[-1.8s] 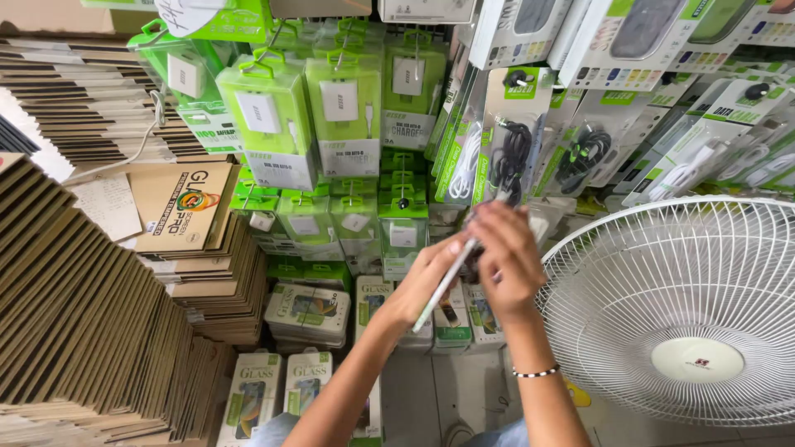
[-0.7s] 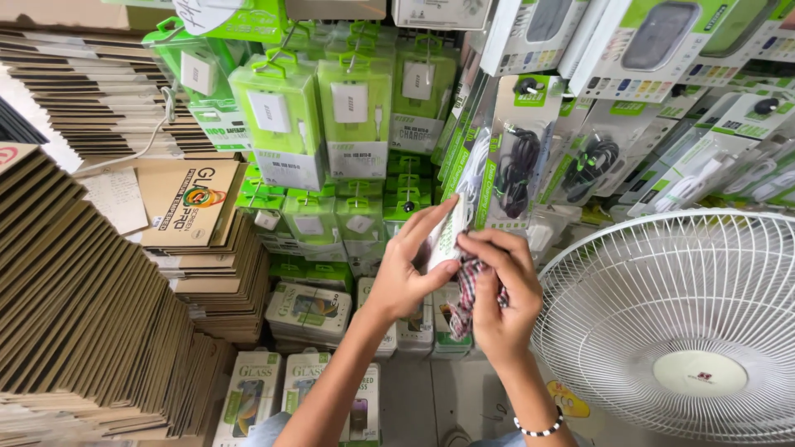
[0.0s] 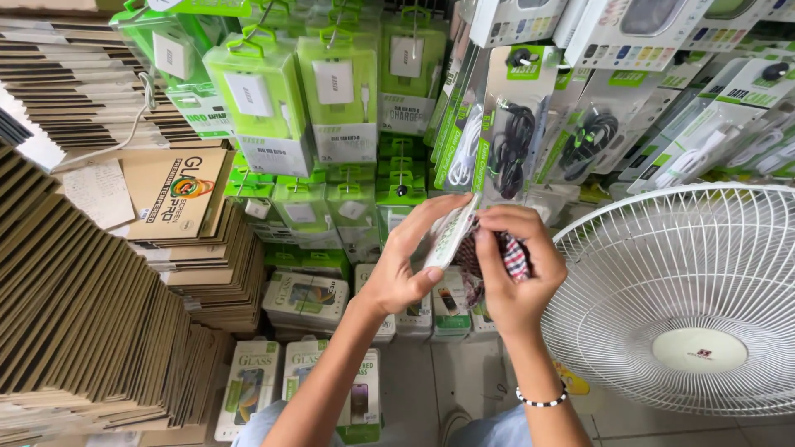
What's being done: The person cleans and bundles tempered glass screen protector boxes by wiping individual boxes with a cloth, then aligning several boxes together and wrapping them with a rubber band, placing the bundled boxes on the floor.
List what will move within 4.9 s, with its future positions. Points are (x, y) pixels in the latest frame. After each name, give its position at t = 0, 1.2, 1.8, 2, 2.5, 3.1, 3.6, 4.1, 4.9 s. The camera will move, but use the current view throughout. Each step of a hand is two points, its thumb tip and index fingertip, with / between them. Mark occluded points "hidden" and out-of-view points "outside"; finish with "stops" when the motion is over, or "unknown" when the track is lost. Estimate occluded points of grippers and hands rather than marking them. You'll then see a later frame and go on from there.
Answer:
checkered cloth: (494, 258) (489, 270) (497, 259) (504, 239) (446, 244) (497, 245) (458, 217) (464, 254) (454, 221)
tempered glass box: (445, 242) (390, 243) (450, 252) (434, 251) (422, 263) (375, 222) (441, 250) (411, 223) (419, 270)
left hand: (443, 272)/(460, 199) (437, 292)/(443, 205) (449, 284)/(466, 218) (414, 227)/(451, 203) (381, 206)/(396, 207) (316, 177)/(351, 186) (415, 202)/(448, 203) (357, 186)/(391, 177) (418, 240)/(444, 221)
right hand: (482, 227)/(487, 221) (466, 253)/(468, 243) (494, 221)/(488, 211) (524, 205)/(521, 186) (457, 211)/(467, 186) (501, 234)/(511, 205) (453, 214)/(457, 173) (452, 241)/(465, 213) (456, 214)/(462, 181)

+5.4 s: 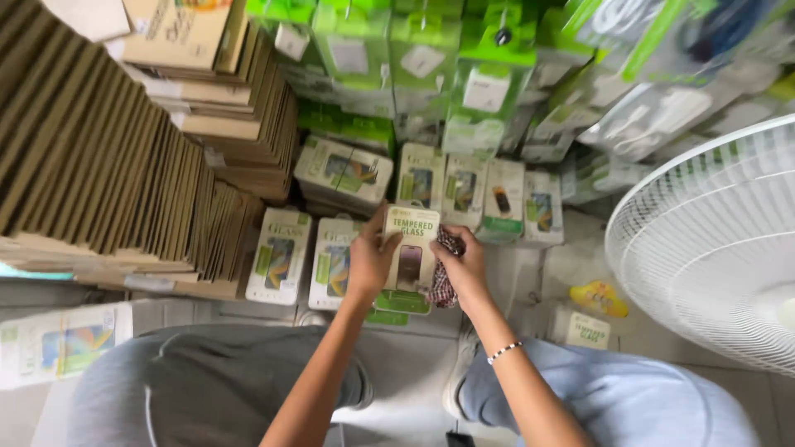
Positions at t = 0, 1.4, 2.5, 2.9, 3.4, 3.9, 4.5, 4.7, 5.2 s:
checkered cloth: (445, 271) (611, 434) (565, 310) outside (684, 29) (739, 84) (592, 126) (672, 105) (657, 142)
tempered glass box: (407, 258) (399, 290) stops
tempered glass box: (584, 338) (588, 366) (498, 200) (529, 55) (542, 119) (584, 102) (566, 117) (566, 123) (580, 114)
left hand: (398, 233)/(387, 211) (607, 374)/(602, 357) (528, 195)/(509, 183) (529, 85)/outside (530, 88)/(602, 71) (527, 103)/(580, 75) (517, 90)/(600, 75) (547, 94)/(614, 82) (589, 121)/(637, 107)
right hand: (432, 242)/(441, 231) (624, 403)/(635, 392) (580, 282)/(583, 260) outside outside (592, 95)/outside (628, 91)/outside (749, 63)/outside (697, 106)/(750, 8)

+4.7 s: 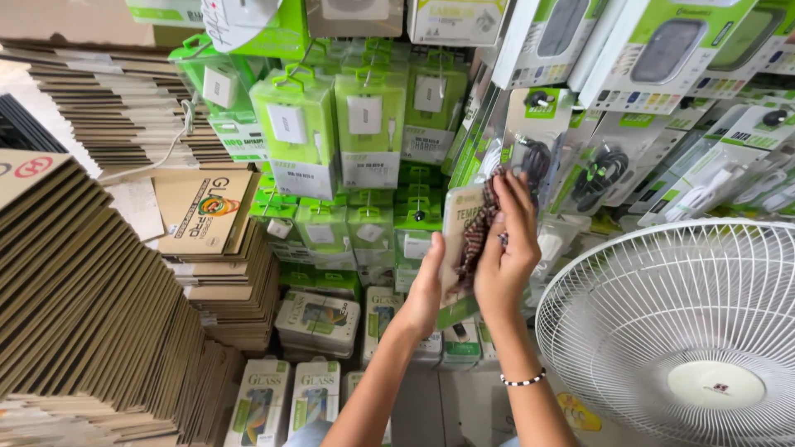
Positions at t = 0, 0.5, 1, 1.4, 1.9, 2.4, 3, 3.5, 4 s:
checkered cloth: (478, 236) (467, 250) (478, 249) (435, 254) (423, 335) (492, 234) (438, 264) hidden hidden
tempered glass box: (463, 252) (464, 246) (470, 258) (452, 246) (414, 244) (476, 272) (457, 258) (487, 255) (488, 261)
left hand: (436, 235)/(477, 228) (455, 246)/(486, 240) (463, 248)/(498, 256) (423, 237)/(468, 234) (354, 225)/(428, 219) (464, 248)/(498, 240) (428, 237)/(461, 217) (492, 266)/(499, 227) (491, 276)/(500, 236)
right hand: (503, 218)/(500, 177) (480, 235)/(477, 201) (481, 236)/(477, 210) (432, 262)/(424, 226) (419, 306)/(398, 299) (488, 234)/(502, 187) (435, 278)/(442, 221) (503, 239)/(500, 212) (518, 228)/(494, 230)

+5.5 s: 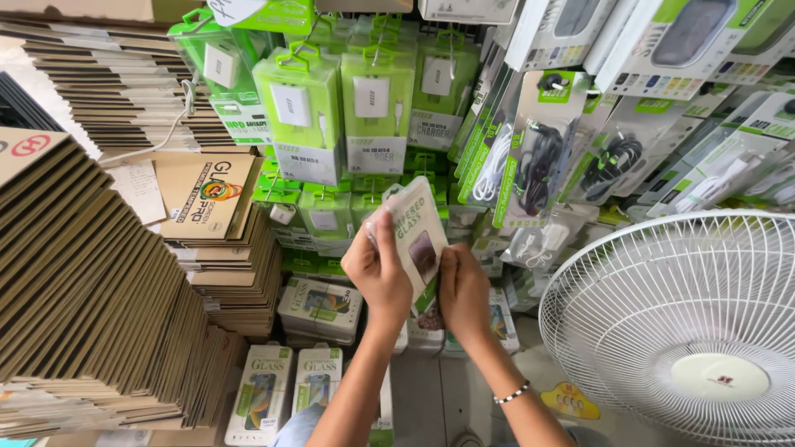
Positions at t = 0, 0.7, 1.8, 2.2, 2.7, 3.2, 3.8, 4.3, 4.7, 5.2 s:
checkered cloth: (432, 310) (430, 257) (446, 259) (472, 239) (457, 265) (384, 335) (383, 325) (391, 392) (415, 358) outside
tempered glass box: (416, 246) (477, 250) (427, 230) (453, 257) (408, 238) (429, 240) (402, 236) (367, 373) (360, 383) (377, 398)
left hand: (382, 217)/(392, 210) (428, 219)/(451, 198) (375, 200)/(413, 177) (435, 220)/(475, 214) (345, 206)/(377, 182) (386, 216)/(438, 208) (405, 249)/(400, 205) (353, 364)/(356, 336) (353, 378)/(355, 351) (626, 389)/(635, 382)
right hand: (452, 249)/(446, 257) (431, 260)/(428, 208) (440, 273)/(454, 235) (463, 249)/(477, 208) (445, 243)/(453, 240) (382, 306)/(375, 269) (414, 262)/(411, 241) (378, 353)/(389, 352) (402, 328)/(415, 328) outside

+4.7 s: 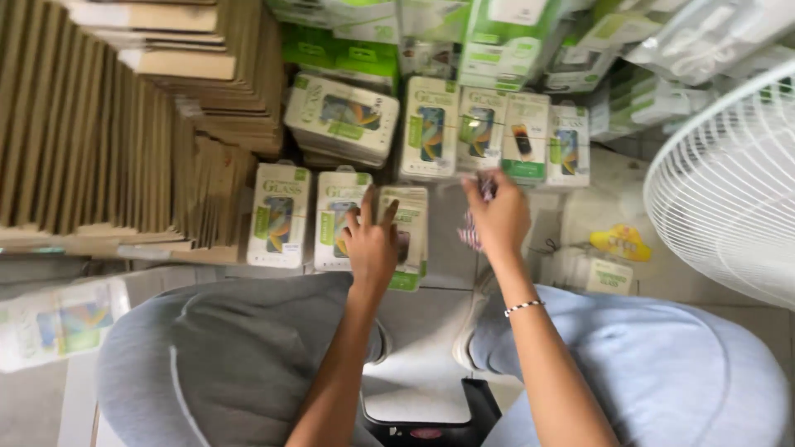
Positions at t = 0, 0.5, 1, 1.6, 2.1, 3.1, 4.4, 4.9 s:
checkered cloth: (476, 217) (696, 434) (604, 395) (619, 367) outside outside outside outside
tempered glass box: (404, 236) (422, 262) stops
tempered glass box: (609, 282) (609, 282) (590, 320) (574, 254) (591, 14) (596, 66) (606, 67) (585, 13)
left hand: (395, 230)/(398, 201) outside (576, 352)/(576, 312) (597, 261)/(584, 248) outside (625, 47)/(684, 31) (589, 20)/(682, 13) outside
right hand: (463, 178)/(480, 178) (711, 374)/(718, 367) (618, 365)/(626, 355) (626, 326)/(632, 309) unknown

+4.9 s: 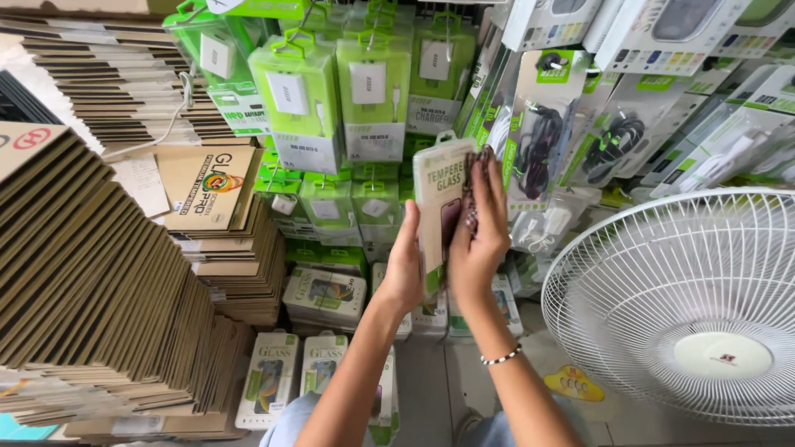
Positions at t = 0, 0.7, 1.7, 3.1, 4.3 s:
checkered cloth: (472, 205) (394, 241) (389, 256) (439, 240) (491, 235)
tempered glass box: (443, 214) (380, 201) (388, 206) (424, 213) (468, 276)
left hand: (406, 206)/(456, 198) (328, 196)/(390, 166) (369, 194)/(398, 193) (417, 202)/(440, 180) (461, 244)/(486, 257)
right hand: (465, 214)/(467, 169) (399, 282)/(376, 252) (397, 283)/(382, 255) (440, 247)/(440, 212) (493, 221)/(483, 204)

